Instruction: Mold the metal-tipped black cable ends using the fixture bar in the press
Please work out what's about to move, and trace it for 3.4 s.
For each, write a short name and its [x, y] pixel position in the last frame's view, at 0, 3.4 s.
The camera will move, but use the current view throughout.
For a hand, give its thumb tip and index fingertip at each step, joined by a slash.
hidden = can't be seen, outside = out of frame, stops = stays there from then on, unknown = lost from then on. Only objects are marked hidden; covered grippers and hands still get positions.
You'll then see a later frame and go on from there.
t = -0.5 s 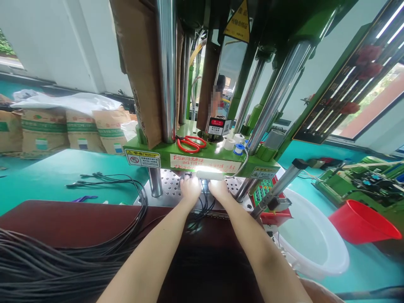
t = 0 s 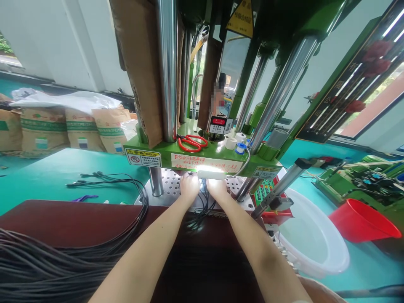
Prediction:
left hand: [197, 178]/[196, 178] [203, 188]/[204, 178]

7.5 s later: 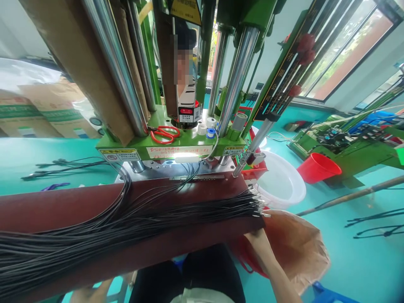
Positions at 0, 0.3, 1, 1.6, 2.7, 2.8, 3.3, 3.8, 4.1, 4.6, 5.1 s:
slotted metal fixture bar: [207, 178] [207, 178] [207, 178] [207, 178] [207, 178] [207, 178] [207, 178] [207, 178] [204, 178] [217, 193] [216, 192]
bunch of metal-tipped black cables: hidden hidden hidden [219, 206] [238, 213] [223, 235] [213, 242] [208, 222] [192, 220] [204, 219] [211, 223]

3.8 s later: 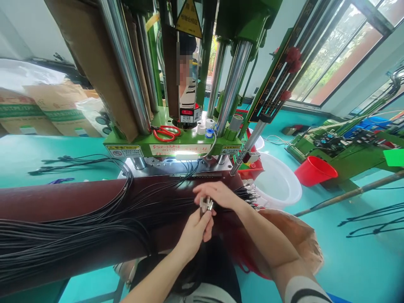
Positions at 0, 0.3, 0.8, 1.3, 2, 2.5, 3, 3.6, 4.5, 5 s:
slotted metal fixture bar: [207, 176] [202, 176] [214, 189] [214, 188] [215, 190] [217, 189] [210, 195] [210, 194] [213, 194] [205, 196]
bunch of metal-tipped black cables: [205, 214] [190, 212] [201, 212] [208, 216] [208, 219] [206, 221] [205, 225] [202, 225] [201, 230] [204, 233]
left hand: [211, 209]/[212, 213] [200, 204]/[197, 207] [212, 209]/[208, 213] [218, 214]/[214, 219] [215, 213]/[216, 216] [215, 212]/[210, 224] [215, 214]/[210, 227] [215, 208]/[206, 218] [202, 200]/[203, 209] [209, 211]/[200, 230]
right hand: [203, 186]/[195, 189] [213, 182]/[208, 179] [225, 203]/[218, 196] [222, 205]/[217, 196] [224, 206]/[218, 198] [227, 210]/[220, 198] [221, 215]/[216, 200] [222, 211]/[215, 200] [222, 208]/[215, 198] [220, 212]/[211, 203]

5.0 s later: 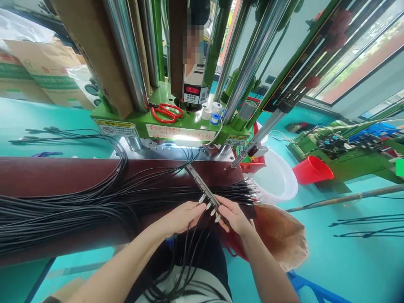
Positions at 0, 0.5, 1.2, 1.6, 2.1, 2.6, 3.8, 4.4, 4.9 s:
left hand: [207, 203]/[196, 222] [203, 205]/[190, 220] [203, 205]/[190, 221] [201, 205]/[189, 221] [189, 191]/[189, 196] [194, 191]/[192, 188] [189, 187]/[188, 194] [189, 188]/[187, 196] [193, 192]/[189, 191]
right hand: [219, 206]/[210, 195] [217, 206]/[208, 197] [216, 207]/[208, 196] [215, 209]/[207, 196] [221, 205]/[214, 193] [216, 208]/[209, 196] [217, 207]/[209, 196] [213, 210]/[206, 197] [228, 194]/[220, 189]

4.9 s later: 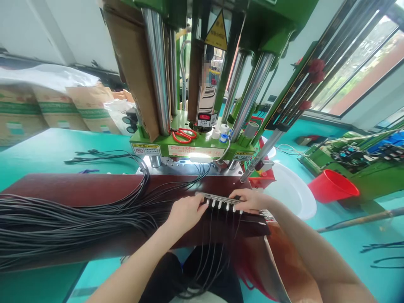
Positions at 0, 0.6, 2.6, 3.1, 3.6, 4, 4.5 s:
slotted metal fixture bar: [220, 199] [206, 193] [213, 185] stops
slotted metal fixture bar: hidden hidden hidden hidden [204, 156] [194, 157] [201, 170]
bunch of black cables with molded ends: [199, 175] [199, 175] [202, 168] [201, 163] [207, 168] [207, 177] [203, 210]
bunch of metal-tipped black cables: [218, 231] [215, 218] [217, 208] stops
left hand: [205, 205]/[202, 204] [192, 180]/[191, 180] [203, 161]/[203, 161] [202, 156]/[203, 156] [207, 157]/[214, 159] [212, 174]/[214, 177] [214, 208]/[216, 217]
right hand: [238, 207]/[231, 202] [225, 192]/[217, 191] [244, 178]/[239, 176] unknown

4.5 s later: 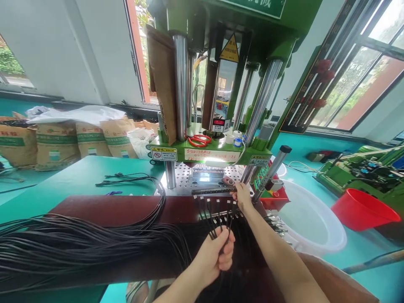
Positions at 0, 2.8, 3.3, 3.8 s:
slotted metal fixture bar: [213, 191] [213, 200] stops
bunch of black cables with molded ends: [220, 229] [144, 164] [127, 158] [84, 152]
left hand: [228, 229]/[231, 239] [125, 190]/[147, 197] [35, 244]/[36, 251] unknown
right hand: [235, 181]/[234, 185] [146, 133]/[149, 138] [146, 124]/[148, 129] [85, 125]/[93, 124]

